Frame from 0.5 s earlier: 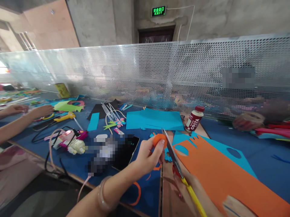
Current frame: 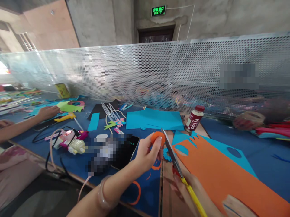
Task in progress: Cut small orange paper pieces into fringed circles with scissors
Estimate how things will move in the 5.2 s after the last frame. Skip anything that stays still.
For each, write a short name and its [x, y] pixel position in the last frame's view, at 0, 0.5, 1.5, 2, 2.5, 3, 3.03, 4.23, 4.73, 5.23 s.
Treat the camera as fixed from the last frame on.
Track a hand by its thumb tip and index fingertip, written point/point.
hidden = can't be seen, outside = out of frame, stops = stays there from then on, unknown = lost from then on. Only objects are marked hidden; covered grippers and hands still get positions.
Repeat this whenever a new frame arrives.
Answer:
small orange paper circle: [158, 139] [160, 139] [166, 139] [161, 137] [160, 139] [161, 140] [161, 140] [159, 138] [155, 133] [157, 134]
yellow and red handled scissors: hidden hidden [190, 159] [187, 164] [183, 169] stops
left hand: [160, 137]/[160, 148] [163, 139]/[162, 149] [168, 140]/[168, 150] [164, 138]/[162, 150] [162, 139]/[160, 150] [164, 140]/[161, 153] [164, 140]/[162, 153] [161, 136]/[159, 146] [157, 132]/[155, 140] [159, 133]/[156, 141]

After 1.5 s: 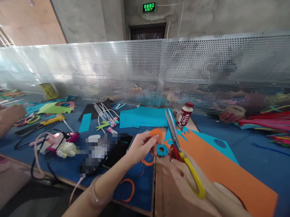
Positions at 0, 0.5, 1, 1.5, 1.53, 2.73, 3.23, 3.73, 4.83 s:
small orange paper circle: [156, 135] [152, 134] [151, 135] [151, 136] [151, 136] [150, 134] [146, 130] [148, 131] [151, 137]
yellow and red handled scissors: [179, 153] [176, 157] [173, 163] [173, 163] [173, 163] [173, 164] [174, 163] [175, 162] [173, 165]
left hand: [159, 136]/[159, 146] [154, 134]/[153, 146] [152, 135]/[151, 147] [154, 137]/[152, 149] [154, 137]/[153, 149] [151, 133]/[150, 142] [147, 129]/[146, 137] [149, 129]/[147, 137] [153, 135]/[150, 141]

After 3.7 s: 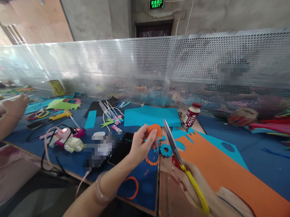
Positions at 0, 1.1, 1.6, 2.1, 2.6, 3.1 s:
small orange paper circle: [155, 130] [157, 137] [157, 136] [154, 134] [152, 132] [152, 129]
left hand: [156, 129]/[154, 137] [160, 134]/[156, 141] [159, 134]/[155, 140] [157, 131]/[154, 138] [156, 130]/[153, 136] [155, 128]/[153, 131]
right hand: [170, 165]/[172, 171] [170, 164]/[169, 166] [169, 164]/[169, 169] [169, 166]/[173, 175] stops

